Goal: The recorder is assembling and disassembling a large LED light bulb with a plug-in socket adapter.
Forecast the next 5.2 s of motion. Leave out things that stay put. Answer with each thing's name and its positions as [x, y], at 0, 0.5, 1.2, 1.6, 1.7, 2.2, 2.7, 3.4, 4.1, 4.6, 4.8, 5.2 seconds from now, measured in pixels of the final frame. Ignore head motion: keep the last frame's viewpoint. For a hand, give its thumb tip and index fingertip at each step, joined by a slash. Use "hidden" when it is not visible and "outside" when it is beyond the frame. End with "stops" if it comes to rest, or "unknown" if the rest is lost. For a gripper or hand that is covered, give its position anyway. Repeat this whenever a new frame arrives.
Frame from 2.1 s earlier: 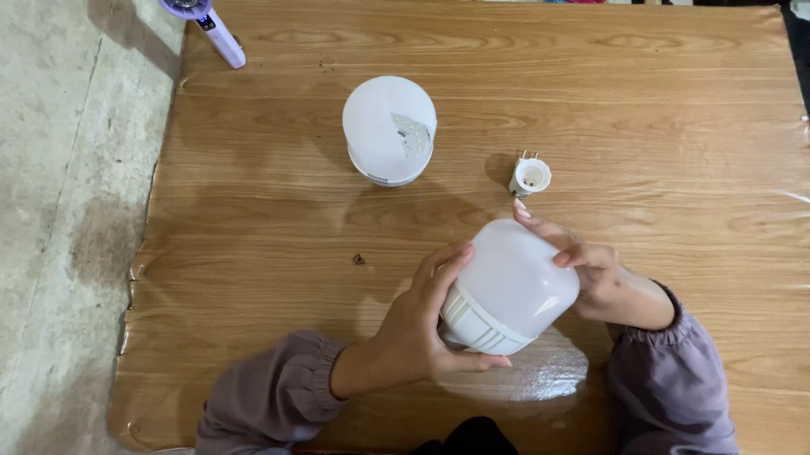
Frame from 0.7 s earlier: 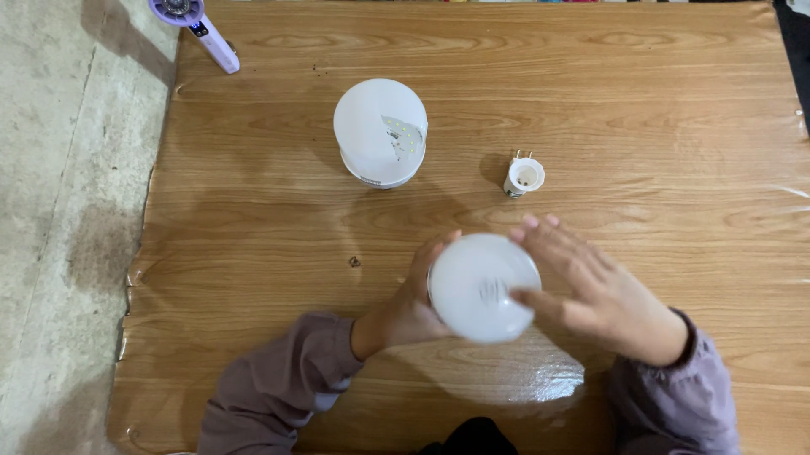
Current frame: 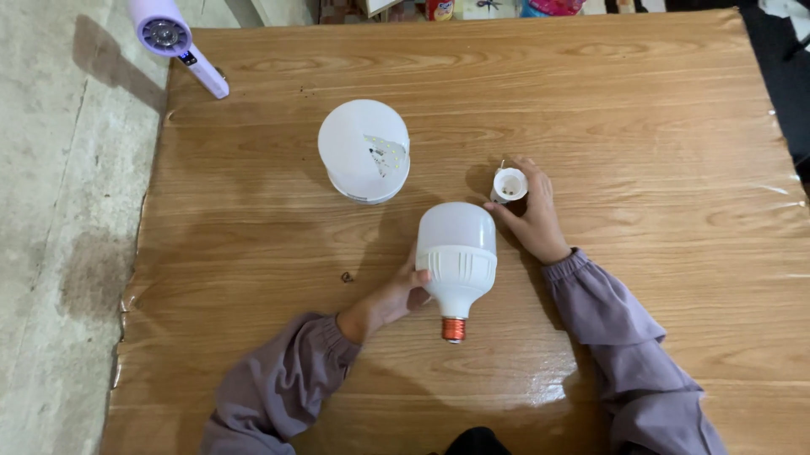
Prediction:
large intact white LED bulb: [456, 262] [447, 278] [430, 280] [437, 275] [440, 278] [445, 289] [442, 281] [452, 276] [434, 263] [431, 258] [432, 269] [436, 278]
white plug-in socket adapter: [509, 186] [522, 239] [505, 308] [510, 304] [511, 301] [508, 299] [510, 310] [524, 313] [519, 291] [516, 284] [517, 302] [522, 312]
left hand: [426, 274]/[438, 232] [438, 335]/[411, 225] [437, 336]/[428, 272] [438, 326]/[424, 264] [446, 329]/[392, 264] [420, 339]/[420, 260] [383, 270]/[444, 271] [390, 273]/[460, 268] [439, 312]/[390, 249] [388, 284]/[405, 249] [406, 308]/[386, 244] [436, 333]/[389, 262]
right hand: [489, 205]/[515, 160] [511, 252]/[517, 222] [492, 322]/[487, 293] [495, 317]/[494, 286] [493, 311]/[500, 278] [490, 303]/[505, 274] [490, 318]/[495, 288] [532, 301]/[498, 316] [543, 275]/[489, 274] [536, 299]/[502, 262] [505, 320]/[517, 275] [546, 329]/[512, 293]

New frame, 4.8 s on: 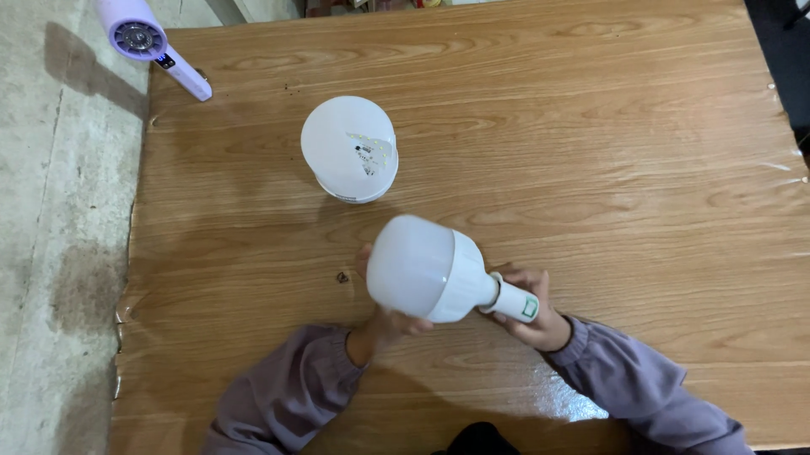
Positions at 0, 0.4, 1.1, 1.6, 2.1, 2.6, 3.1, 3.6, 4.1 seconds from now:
large intact white LED bulb: [427, 270] [431, 280] [423, 258] [436, 280] [454, 330] [426, 290] [484, 309] [488, 307] [493, 326]
white plug-in socket adapter: [513, 301] [518, 312] [518, 301] [531, 262] [490, 290] [490, 320] hidden hidden hidden
left hand: [401, 312]/[379, 247] [433, 336]/[382, 266] [410, 298]/[402, 245] [415, 309]/[403, 243] [409, 318]/[447, 284] [419, 342]/[387, 271] [464, 380]/[431, 281] [471, 372]/[433, 279] [478, 333]/[469, 275]
right hand: [501, 319]/[511, 274] [543, 328]/[507, 292] [496, 300]/[525, 282] [504, 274]/[523, 247] [477, 303]/[481, 279] [472, 341]/[467, 278] [493, 337]/[481, 274] [491, 321]/[479, 288] [498, 305]/[483, 291]

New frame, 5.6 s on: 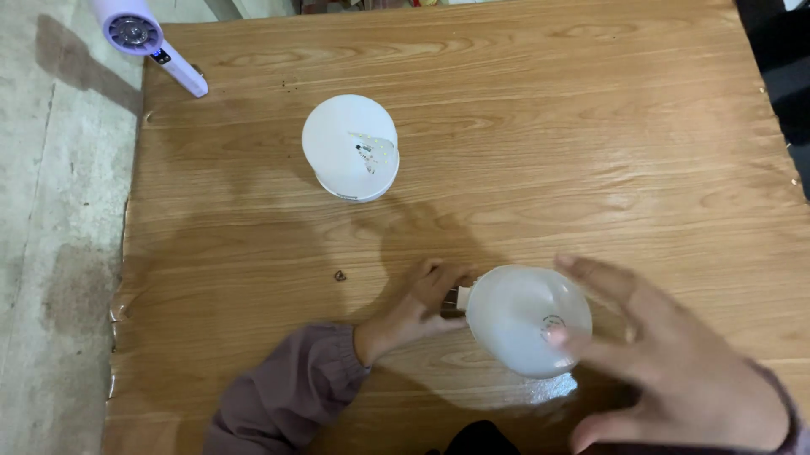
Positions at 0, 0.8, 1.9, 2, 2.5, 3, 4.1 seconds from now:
large intact white LED bulb: [528, 320] [516, 265] [499, 258] [497, 257] [497, 253] [494, 253] [497, 244]
white plug-in socket adapter: [461, 298] [430, 270] [413, 263] stops
left hand: [473, 323]/[473, 272] [422, 255]/[427, 238] [441, 282]/[413, 241] [442, 280]/[412, 237] stops
right hand: [579, 447]/[549, 333] [553, 321]/[542, 226] [534, 310]/[520, 196] [536, 295]/[523, 207] [535, 268]/[529, 220] [538, 287]/[520, 196] [551, 282]/[537, 182]

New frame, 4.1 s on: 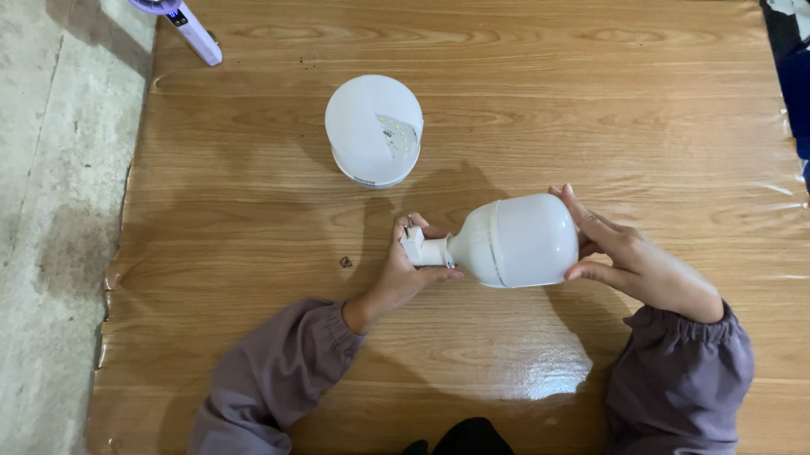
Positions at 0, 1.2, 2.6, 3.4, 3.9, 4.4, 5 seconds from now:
large intact white LED bulb: [516, 241] [512, 247] [511, 255] [516, 247] [516, 252] [513, 261] [515, 254]
right hand: [568, 284]/[564, 183] [564, 280]/[554, 201] [560, 298]/[547, 212] [565, 238]/[555, 205] [565, 283]/[557, 197] [561, 311]/[547, 202] [566, 236]/[551, 221]

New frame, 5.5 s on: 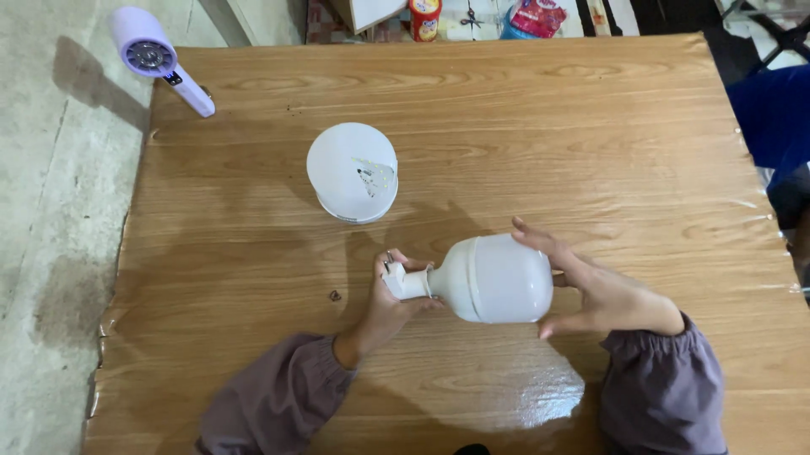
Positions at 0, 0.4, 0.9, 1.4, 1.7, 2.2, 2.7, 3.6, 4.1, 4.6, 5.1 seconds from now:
large intact white LED bulb: [494, 279] [488, 296] [492, 312] [494, 295] [500, 289] [497, 302] [495, 288] stops
left hand: [437, 303]/[407, 261] [431, 305]/[403, 258] [434, 319]/[404, 266] [436, 313]/[402, 275] [442, 316]/[418, 288] [438, 316]/[404, 275] [435, 311]/[401, 274] [436, 309]/[401, 269] [437, 312]/[406, 267] [439, 311]/[408, 267] [435, 308]/[399, 264]
right hand: [539, 337]/[514, 234] [541, 344]/[496, 315] [533, 367]/[493, 332] [513, 345]/[517, 250] [520, 281]/[530, 248] [549, 350]/[522, 249] [539, 338]/[530, 223] [537, 341]/[523, 225] [551, 336]/[526, 239] [547, 352]/[519, 232] [543, 358]/[537, 222]

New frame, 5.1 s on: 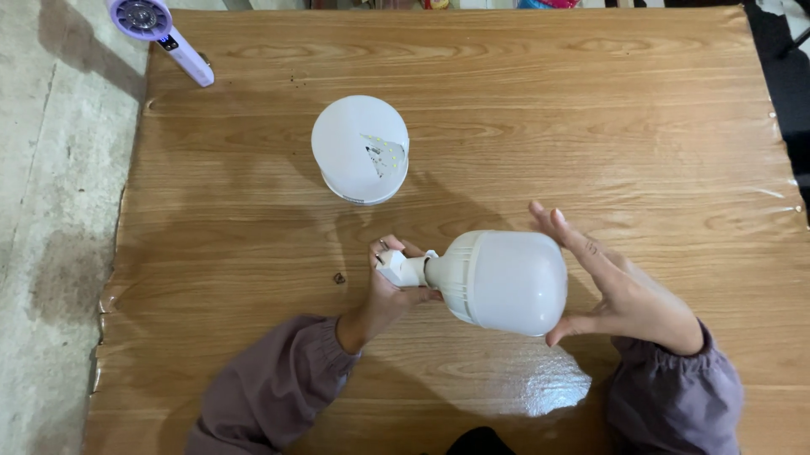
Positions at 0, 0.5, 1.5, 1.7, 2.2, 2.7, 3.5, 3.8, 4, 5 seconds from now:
white plug-in socket adapter: [404, 269] [406, 277] [416, 281] [411, 279] [411, 283] [406, 279] [406, 277] [409, 277] [407, 275] [415, 278]
left hand: [439, 294]/[403, 247] [436, 308]/[408, 253] [444, 302]/[409, 267] [442, 303]/[410, 266] [447, 308]/[409, 270] [443, 302]/[403, 263] [442, 302]/[406, 263] [442, 303]/[409, 261] [442, 300]/[405, 258] [444, 307]/[415, 262]
right hand: [551, 352]/[554, 210] [546, 319]/[521, 308] [538, 273]/[547, 207] [543, 350]/[547, 223] [561, 303]/[546, 229] [555, 352]/[538, 285] [552, 323]/[553, 224] [544, 301]/[549, 219] [567, 363]/[554, 237] [537, 368]/[545, 216]

